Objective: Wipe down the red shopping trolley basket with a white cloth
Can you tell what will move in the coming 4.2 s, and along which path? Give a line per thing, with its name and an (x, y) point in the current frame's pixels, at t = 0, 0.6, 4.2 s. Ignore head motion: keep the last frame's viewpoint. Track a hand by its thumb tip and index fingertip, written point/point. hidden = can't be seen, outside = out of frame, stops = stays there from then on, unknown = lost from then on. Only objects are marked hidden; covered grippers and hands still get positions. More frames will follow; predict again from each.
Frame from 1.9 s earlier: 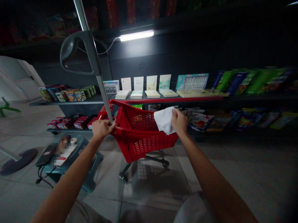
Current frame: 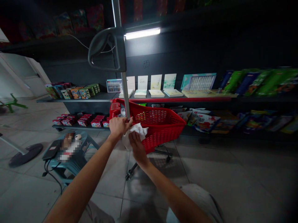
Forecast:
white cloth: (135, 134) (145, 142) hidden
left hand: (131, 118)/(125, 122) (130, 117)/(124, 121) (116, 117)/(113, 122)
right hand: (134, 145)/(130, 135) (150, 149)/(142, 143) unknown

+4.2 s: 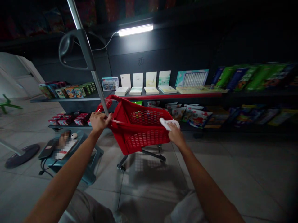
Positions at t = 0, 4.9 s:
red shopping trolley: (138, 126) (129, 125)
left hand: (110, 115)/(107, 120) (125, 131)/(113, 127)

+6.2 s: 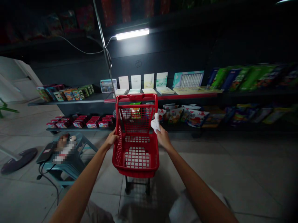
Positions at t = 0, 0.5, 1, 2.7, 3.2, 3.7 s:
red shopping trolley: (136, 139) (139, 140) (140, 139) (144, 141) (144, 139) (137, 136)
white cloth: (156, 123) (164, 118) (165, 98) (153, 99) (143, 128) (142, 117)
left hand: (117, 139)/(120, 127) (123, 126)/(123, 125) (124, 127)/(123, 126) (128, 131)/(126, 127) (126, 129)/(124, 127) (123, 129)/(120, 126)
right hand: (156, 129)/(155, 122) (163, 125)/(163, 118) (159, 106)/(160, 97) (152, 102)/(157, 94) (143, 134)/(138, 128) (146, 115)/(149, 109)

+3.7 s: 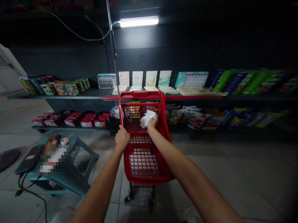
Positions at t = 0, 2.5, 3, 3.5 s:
white cloth: (148, 119) (128, 153) (129, 169) (127, 165)
right hand: (152, 117)/(156, 110) (125, 149)/(129, 152) (137, 175)/(141, 177) (131, 167)/(132, 173)

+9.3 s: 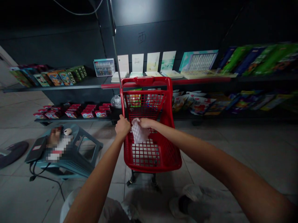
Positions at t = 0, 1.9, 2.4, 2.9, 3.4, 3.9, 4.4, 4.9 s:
red shopping trolley: (149, 129) (148, 123) (149, 124) (150, 124) (149, 123) (150, 121) (149, 121) (156, 118)
white cloth: hidden hidden (157, 147) (152, 140) (169, 93) (159, 145) (149, 149) (139, 137)
left hand: (126, 119)/(124, 119) (128, 113)/(127, 113) (128, 113)/(126, 113) (130, 112)/(128, 112) (131, 111)/(128, 111) (131, 109)/(128, 110) (132, 108)/(127, 108) (129, 106)/(129, 106)

